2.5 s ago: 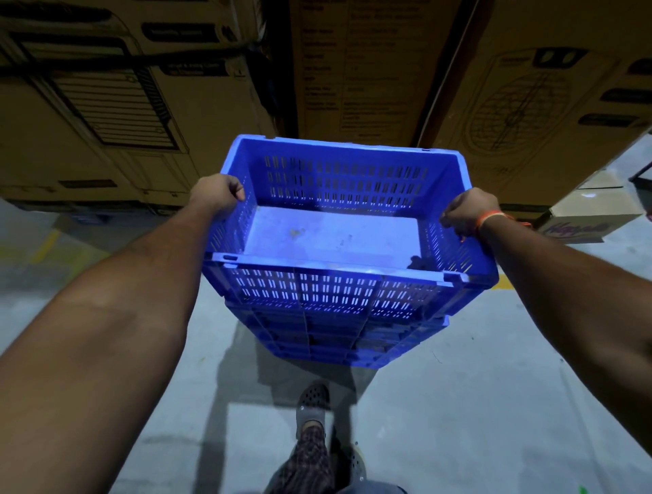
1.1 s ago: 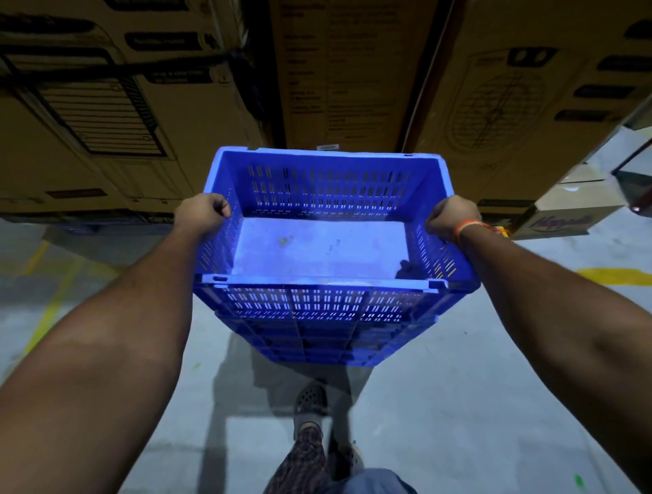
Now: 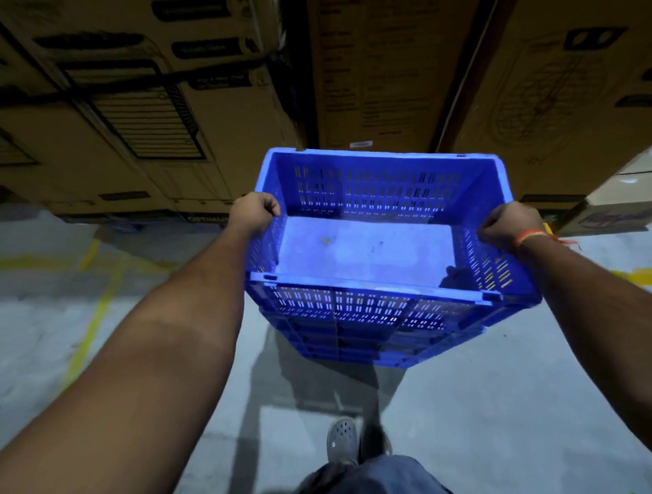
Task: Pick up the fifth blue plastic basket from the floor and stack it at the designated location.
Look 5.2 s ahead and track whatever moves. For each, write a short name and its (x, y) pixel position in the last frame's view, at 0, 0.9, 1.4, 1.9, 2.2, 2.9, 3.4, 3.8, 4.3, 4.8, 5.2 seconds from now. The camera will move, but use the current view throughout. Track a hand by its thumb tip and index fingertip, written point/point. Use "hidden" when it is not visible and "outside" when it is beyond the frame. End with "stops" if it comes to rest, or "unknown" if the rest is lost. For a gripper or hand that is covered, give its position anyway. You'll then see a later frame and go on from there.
blue plastic basket with solid bottom: (382, 244) (379, 241) (373, 242) (374, 241) (369, 240) (368, 239) (368, 238) (368, 238) (370, 240) (380, 241) (376, 240)
right hand: (486, 235)/(484, 235) (482, 232)/(482, 233) (486, 231)/(485, 235) (484, 229)/(483, 230) (483, 225)/(483, 227) (497, 243)/(486, 237) (492, 244)/(480, 239) (493, 238)/(479, 234) (498, 237)/(482, 236) (492, 235)/(478, 232) (485, 244)/(482, 233)

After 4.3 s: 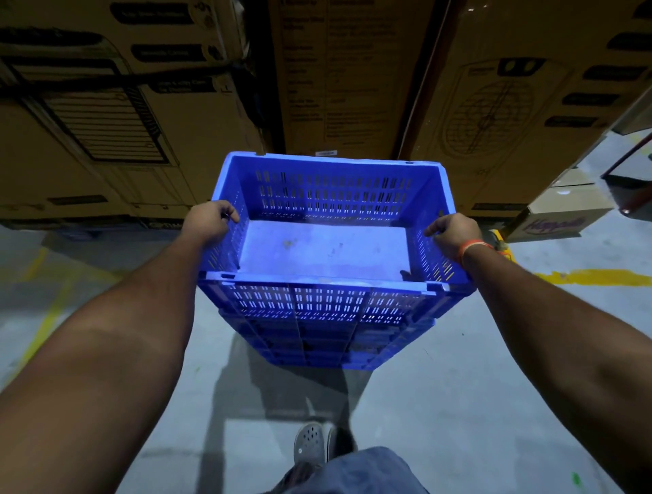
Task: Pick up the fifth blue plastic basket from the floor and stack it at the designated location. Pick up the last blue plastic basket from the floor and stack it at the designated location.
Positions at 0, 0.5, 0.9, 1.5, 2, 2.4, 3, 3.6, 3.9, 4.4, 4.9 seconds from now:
left hand: (218, 221)/(233, 223) (218, 218)/(234, 221) (229, 221)/(234, 221) (330, 211)/(332, 201) outside outside outside outside outside outside outside
right hand: (442, 235)/(428, 234) (437, 233)/(425, 230) (431, 241)/(428, 231) (466, 252)/(465, 239) outside outside outside outside outside outside outside

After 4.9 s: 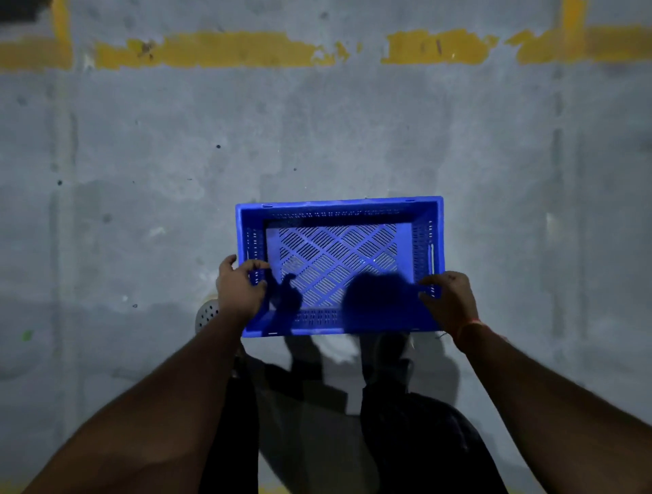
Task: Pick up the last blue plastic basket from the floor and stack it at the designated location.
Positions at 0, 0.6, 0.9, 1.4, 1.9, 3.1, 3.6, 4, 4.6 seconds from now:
blue plastic basket with lattice bottom: (340, 266) (344, 267) (333, 273) (159, 317) outside outside outside outside outside
left hand: (262, 285)/(263, 269) (252, 272)/(262, 262) (210, 278)/(225, 264) outside unknown
right hand: (421, 302)/(423, 290) (416, 270)/(413, 262) (430, 280)/(424, 269) (356, 290)/(314, 273) unknown

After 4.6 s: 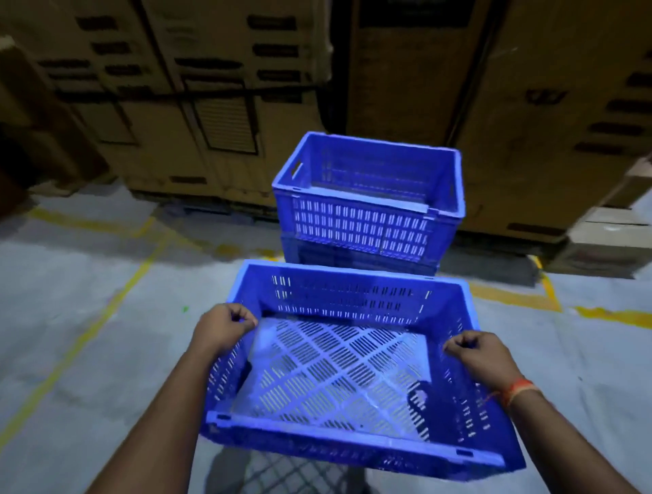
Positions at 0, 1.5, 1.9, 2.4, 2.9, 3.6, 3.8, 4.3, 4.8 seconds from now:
blue plastic basket with lattice bottom: (351, 372) (380, 131) (374, 137) (373, 138) (372, 137) (374, 140) (373, 140) (381, 141) (385, 143)
left hand: (251, 327)/(251, 329) (295, 94)/(296, 91) (302, 97)/(302, 94) (302, 93)/(302, 96) (299, 95)/(300, 98) (303, 108)/(304, 108) (301, 109)/(304, 108) (298, 104)/(295, 108) (303, 115)/(298, 111)
right hand: (447, 351)/(454, 360) (476, 106)/(480, 109) (463, 115)/(466, 118) (464, 119)/(466, 120) (462, 125)/(461, 124) (465, 124)/(463, 125) (465, 125)/(464, 126) stops

